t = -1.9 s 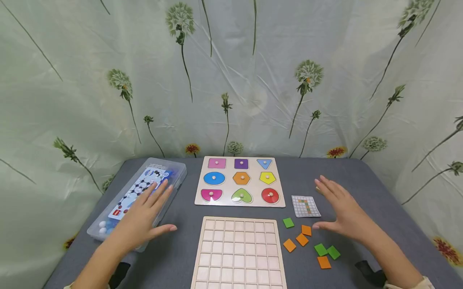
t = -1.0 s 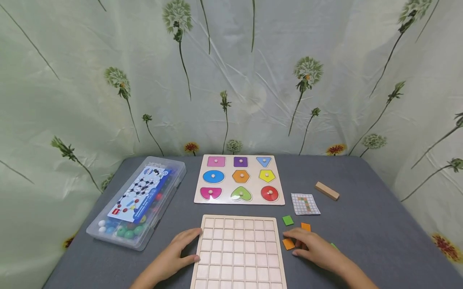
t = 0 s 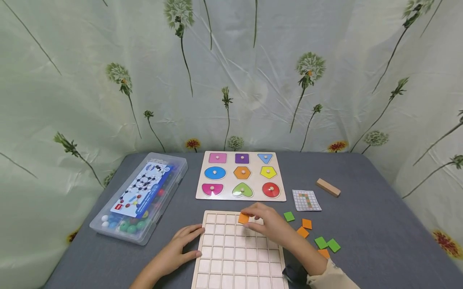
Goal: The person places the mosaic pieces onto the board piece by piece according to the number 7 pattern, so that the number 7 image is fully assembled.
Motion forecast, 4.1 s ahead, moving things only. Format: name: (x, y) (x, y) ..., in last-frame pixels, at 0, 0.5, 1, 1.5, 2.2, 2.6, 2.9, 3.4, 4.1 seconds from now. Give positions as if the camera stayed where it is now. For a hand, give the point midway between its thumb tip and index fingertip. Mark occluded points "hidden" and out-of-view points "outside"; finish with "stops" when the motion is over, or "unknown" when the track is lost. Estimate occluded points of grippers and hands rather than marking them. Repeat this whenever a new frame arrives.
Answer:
orange square mosaic tile: (244, 218) (232, 229) stops
green square mosaic tile: (289, 216) (289, 216) (289, 216) (289, 216) (288, 217) (287, 218) (279, 212) (244, 217) (241, 229)
right hand: (241, 221) (228, 231) (228, 232) (244, 220) (281, 217) (286, 222) (277, 215) (242, 220) (239, 232)

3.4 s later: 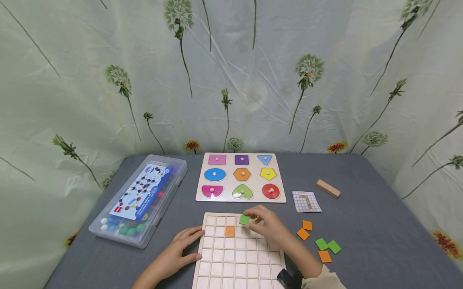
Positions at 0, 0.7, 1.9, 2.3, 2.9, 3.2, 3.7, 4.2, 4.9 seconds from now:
green square mosaic tile: (245, 219) (242, 231) stops
orange square mosaic tile: (303, 234) (303, 234) (303, 234) (298, 235) (287, 222) (265, 217) (254, 231) stops
right hand: (242, 222) (239, 234) (297, 234) (294, 238) (285, 227) (264, 222) (252, 234) (250, 234) (287, 229)

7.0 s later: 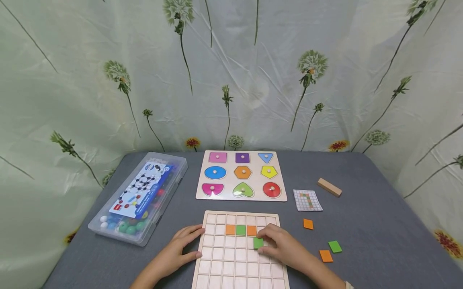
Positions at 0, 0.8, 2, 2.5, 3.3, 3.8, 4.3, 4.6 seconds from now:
orange square mosaic tile: (308, 224) (308, 224) (306, 226) (300, 224) (255, 253) stops
right hand: (255, 246) (251, 245) (302, 227) (298, 228) (252, 256) (251, 258) (268, 244) (296, 236)

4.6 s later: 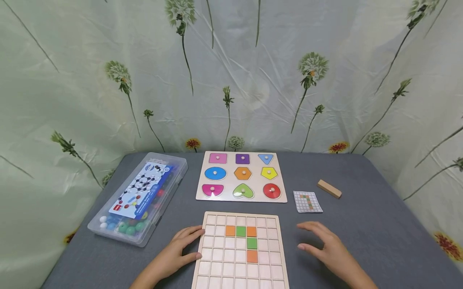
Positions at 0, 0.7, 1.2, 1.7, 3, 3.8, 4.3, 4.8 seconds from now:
green square mosaic tile: (335, 249) (334, 249) (329, 241) (281, 245) (253, 271) stops
right hand: (296, 238) (330, 251) (325, 246) (277, 248) (251, 274) (306, 252) (313, 262) (318, 264)

